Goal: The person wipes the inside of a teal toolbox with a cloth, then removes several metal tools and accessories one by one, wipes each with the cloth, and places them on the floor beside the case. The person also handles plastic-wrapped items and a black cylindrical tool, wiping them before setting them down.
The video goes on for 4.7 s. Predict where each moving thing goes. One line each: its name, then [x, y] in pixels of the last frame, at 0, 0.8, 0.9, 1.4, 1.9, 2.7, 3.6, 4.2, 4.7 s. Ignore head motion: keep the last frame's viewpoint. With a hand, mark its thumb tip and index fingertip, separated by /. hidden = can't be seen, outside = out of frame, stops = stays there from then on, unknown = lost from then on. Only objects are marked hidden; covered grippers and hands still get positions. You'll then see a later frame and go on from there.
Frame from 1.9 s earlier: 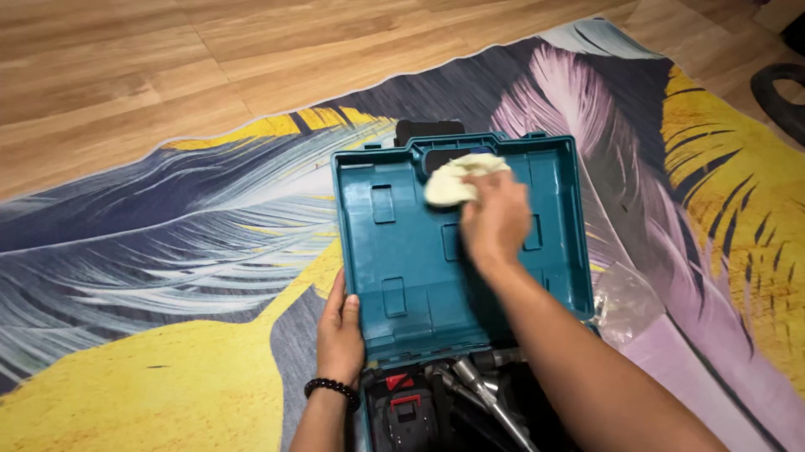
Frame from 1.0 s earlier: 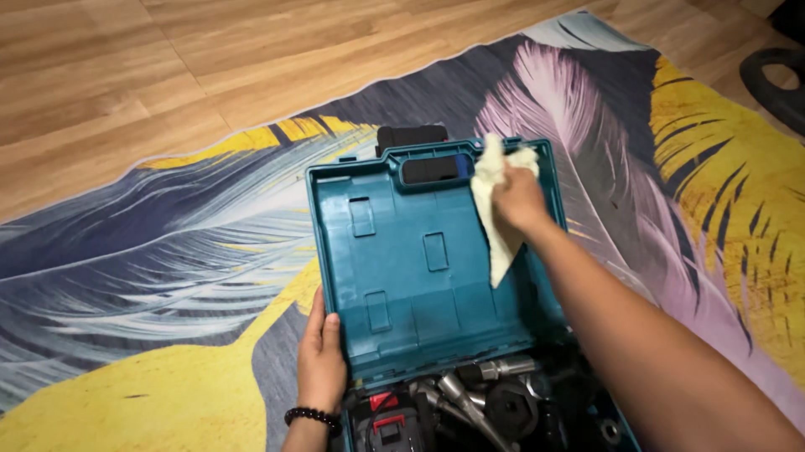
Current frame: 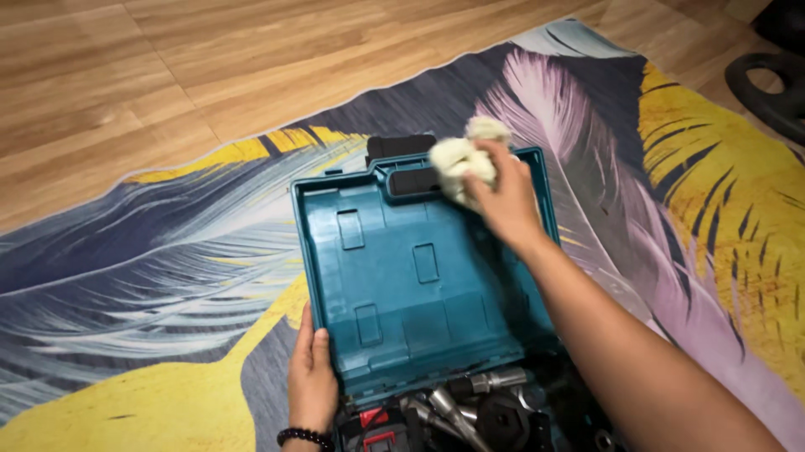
pale yellow cloth: [463, 163] [444, 219] [497, 223] [427, 174] [459, 204] [415, 302] [438, 337] [494, 332] [534, 301]
left hand: [322, 332]/[308, 304] [322, 331]/[307, 303] [324, 332]/[310, 303] [330, 329]/[315, 300] [331, 328]/[317, 301] [329, 326]/[314, 300] [315, 327]/[303, 301] [316, 347]/[305, 328] [315, 367]/[307, 355]
right hand: [467, 178]/[473, 146] [456, 194]/[446, 192] [518, 188]/[521, 186] [429, 168]/[438, 138] [399, 184]/[390, 175] [401, 332]/[381, 328] [471, 347]/[447, 342] [511, 356]/[483, 347] [560, 329]/[532, 306]

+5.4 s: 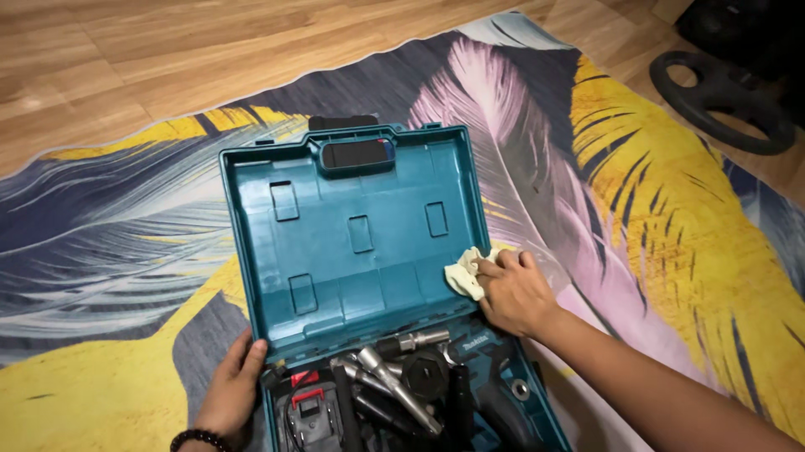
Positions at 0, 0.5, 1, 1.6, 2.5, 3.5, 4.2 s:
pale yellow cloth: [467, 274] [502, 187] [368, 305] [442, 188] [563, 233] [558, 344] [576, 343]
silver socket with black adapter tip: [414, 340] [414, 340] [414, 340] [414, 340] [414, 340] [454, 348] [430, 302]
left hand: [261, 344]/[257, 331] [264, 346]/[256, 331] [265, 344]/[255, 329] [266, 354]/[258, 328] [239, 315]/[254, 349] [443, 346]/[435, 338] [425, 286]/[411, 273]
right hand: [481, 298]/[484, 286] [512, 197]/[508, 186] [389, 309]/[381, 304] [464, 201]/[466, 167] [575, 233]/[572, 219] [595, 302]/[583, 309] [619, 301]/[600, 310]

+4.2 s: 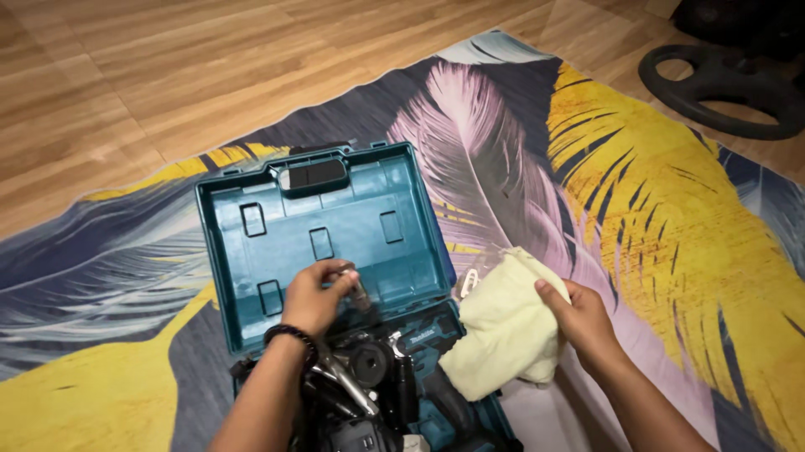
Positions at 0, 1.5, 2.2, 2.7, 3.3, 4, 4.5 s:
pale yellow cloth: [506, 326] [374, 271] [405, 272] [451, 271] [381, 290] [436, 256] [437, 299]
silver socket with black adapter tip: [357, 290] hidden [415, 314] [425, 306] [417, 295] [406, 281] [410, 278]
left hand: [354, 276]/[347, 267] [394, 295]/[416, 309] [398, 282]/[428, 330] [400, 287]/[437, 332] [402, 291]/[411, 277] [376, 269]/[422, 321] [378, 271]/[417, 322]
right hand: [540, 285]/[530, 295] [402, 250]/[395, 226] [444, 247]/[414, 251] [470, 237]/[433, 245] [418, 268]/[396, 272] [459, 246]/[417, 246] [450, 234]/[429, 237]

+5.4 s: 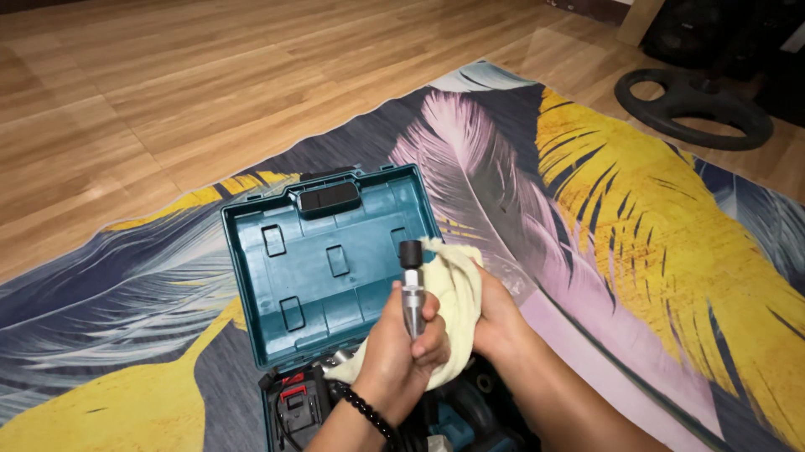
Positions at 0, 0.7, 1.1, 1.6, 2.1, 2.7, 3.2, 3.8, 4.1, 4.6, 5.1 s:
pale yellow cloth: [453, 305] [344, 285] hidden [447, 278] [429, 270] [444, 273] [455, 273] [462, 272] [450, 304] [495, 352] [534, 304]
silver socket with black adapter tip: [413, 286] [373, 230] [376, 239] [378, 274] [387, 278] [412, 283] [413, 291] [401, 285] [388, 281] [339, 265] [450, 298]
left hand: [398, 284]/[426, 317] [408, 270]/[397, 255] [380, 274]/[385, 270] [356, 270]/[398, 292] [359, 263]/[404, 298] [381, 264]/[425, 310] [395, 272]/[426, 318] [377, 258]/[415, 309] [357, 266]/[413, 300] [343, 268]/[367, 275] [454, 311]/[450, 304]
right hand: [462, 253]/[434, 258] [400, 288]/[389, 254] [391, 301]/[369, 254] [480, 264]/[456, 268] [423, 284]/[409, 266] [432, 272]/[427, 245] [427, 272]/[404, 262] [434, 246]/[396, 240] [474, 241]/[433, 239] [478, 300]/[474, 301] [476, 292]/[458, 291]

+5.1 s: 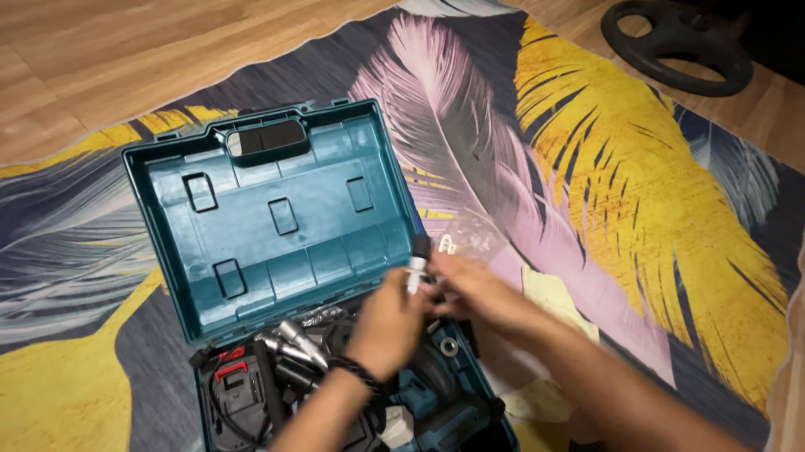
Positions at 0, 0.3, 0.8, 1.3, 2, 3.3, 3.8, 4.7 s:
pale yellow cloth: [553, 308] [553, 308] [553, 308] [553, 308] [538, 352] outside hidden [437, 316]
silver socket with black adapter tip: [418, 266] [477, 255] [470, 254] [473, 266] stops
small black socket: hidden [463, 336] [463, 336] [496, 250] [486, 266] stops
large black impact socket: [340, 336] [340, 336] hidden hidden [349, 340] [405, 289] [345, 277] [314, 282]
left hand: [422, 285]/[417, 276] [435, 318]/[432, 286] [389, 298]/[385, 277] [374, 295]/[373, 275] [353, 380]/[338, 315] [406, 290]/[384, 236] [389, 315]/[328, 212] [241, 221]/[332, 233]
right hand: [448, 263]/[427, 261] [468, 247]/[468, 251] [466, 298]/[471, 281] [489, 260]/[505, 247] [536, 328]/[550, 286] [396, 246]/[357, 270] [432, 266]/[430, 240] [485, 196]/[483, 191]

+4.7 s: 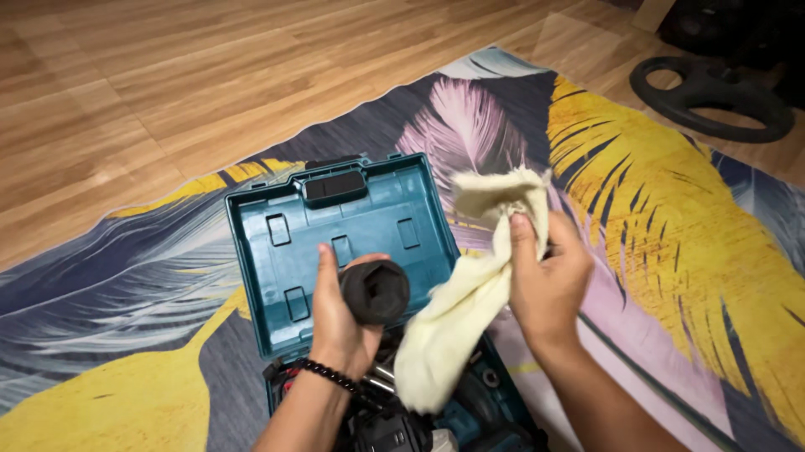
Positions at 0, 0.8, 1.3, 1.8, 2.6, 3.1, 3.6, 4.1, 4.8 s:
pale yellow cloth: [472, 286] [369, 351] [351, 344] [423, 282] [401, 303] [398, 312] [377, 342] [441, 373] [421, 371]
large black impact socket: [375, 291] [351, 281] [360, 287] [370, 295] [412, 240] [426, 238] [384, 241] [362, 263] [371, 271]
left hand: [318, 245]/[386, 255] [286, 225]/[362, 252] [273, 234]/[342, 243] [319, 242]/[344, 239] [384, 215]/[383, 209] [439, 230]/[405, 209] [344, 202]/[384, 246] [328, 233]/[378, 268] [333, 235]/[385, 253]
right hand: [510, 224]/[509, 221] [408, 312]/[390, 295] [410, 320]/[381, 279] [485, 262]/[461, 238] [408, 248]/[413, 215] [465, 201]/[438, 202] [402, 283]/[401, 260] [477, 245]/[456, 272] [439, 310]/[407, 289]

